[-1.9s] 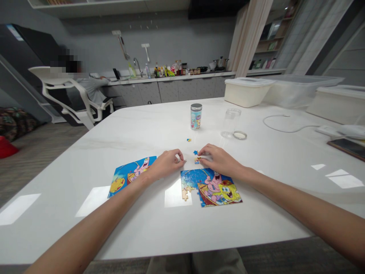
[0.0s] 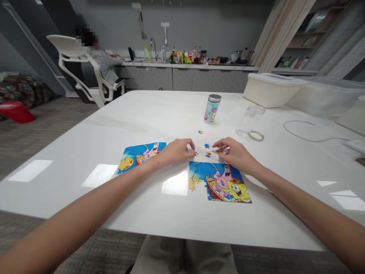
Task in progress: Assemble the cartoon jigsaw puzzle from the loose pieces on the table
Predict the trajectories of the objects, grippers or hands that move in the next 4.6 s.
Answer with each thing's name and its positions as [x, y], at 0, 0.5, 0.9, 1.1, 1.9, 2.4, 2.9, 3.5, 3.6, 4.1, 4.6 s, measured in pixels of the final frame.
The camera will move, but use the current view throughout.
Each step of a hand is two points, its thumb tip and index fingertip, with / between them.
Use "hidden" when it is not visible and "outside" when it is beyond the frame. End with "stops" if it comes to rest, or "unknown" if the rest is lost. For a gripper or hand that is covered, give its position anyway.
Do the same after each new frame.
multicolored puzzle piece: [196, 153] [196, 153] [196, 153] [196, 153] [196, 152] [204, 161] [216, 143] hidden hidden hidden hidden
left hand: [194, 152]/[194, 152] [195, 152]/[194, 152] [195, 153]/[194, 152] [194, 153]/[195, 152] [195, 153]/[194, 154] [203, 167]/[200, 166] [198, 160]/[193, 161] stops
right hand: [222, 154]/[212, 148] [222, 152]/[216, 150] [226, 154]/[216, 151] [223, 153]/[215, 150] [216, 149]/[213, 149] [205, 163]/[204, 165] [217, 143]/[218, 142] [220, 148]/[217, 147] [220, 150]/[217, 148] [221, 152]/[220, 150] [217, 150]/[216, 151]

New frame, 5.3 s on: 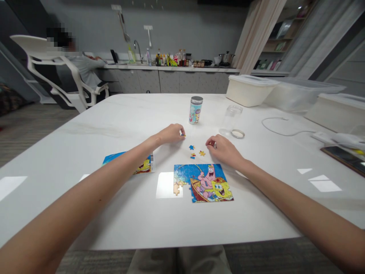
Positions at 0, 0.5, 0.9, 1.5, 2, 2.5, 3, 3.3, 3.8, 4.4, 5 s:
yellow and blue corner puzzle piece: [184, 137] [174, 161] [174, 157] [175, 154] hidden hidden hidden hidden hidden [169, 149] [178, 158]
yellow puzzle piece: [202, 153] [202, 153] [202, 152] [202, 153] [199, 153] [193, 163] [187, 167] [187, 165] [184, 165] [203, 152] [202, 152]
left hand: [184, 139]/[183, 137] [178, 163]/[174, 166] [172, 156]/[174, 157] [172, 156]/[176, 157] [174, 151]/[174, 155] [174, 153]/[176, 150] [184, 164]/[187, 168] [183, 164]/[185, 167] [183, 165]/[182, 166] [168, 153]/[171, 152] [176, 155]/[175, 163]
right hand: [209, 146]/[206, 147] [203, 149]/[201, 148] [204, 150]/[200, 150] [202, 155]/[201, 153] [196, 156]/[199, 152] [193, 164]/[191, 155] [187, 169]/[189, 161] [186, 171]/[188, 163] [186, 168]/[188, 165] [205, 149]/[203, 150] [191, 159]/[188, 159]

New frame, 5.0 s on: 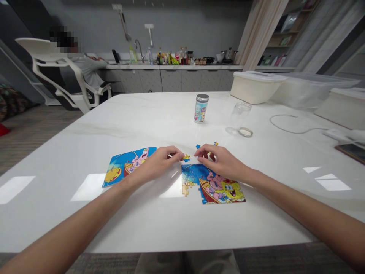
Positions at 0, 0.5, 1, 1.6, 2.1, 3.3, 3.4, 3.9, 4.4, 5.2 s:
yellow and blue corner puzzle piece: [186, 158] [191, 170] [186, 200] stops
left hand: [184, 154]/[183, 163] [192, 171]/[190, 177] [182, 196]/[183, 200] [179, 198]/[179, 200] [183, 196]/[180, 198] [177, 203]/[168, 215] [177, 202]/[169, 213] [176, 194]/[176, 198] [179, 194]/[174, 183] [172, 187]/[164, 194]
right hand: [200, 159]/[196, 158] [192, 176]/[194, 175] [194, 183]/[193, 186] [194, 185]/[193, 188] [194, 184]/[194, 189] [197, 197]/[189, 200] [197, 197]/[190, 200] [198, 195]/[189, 199] [210, 148]/[204, 146] [207, 153]/[198, 151]

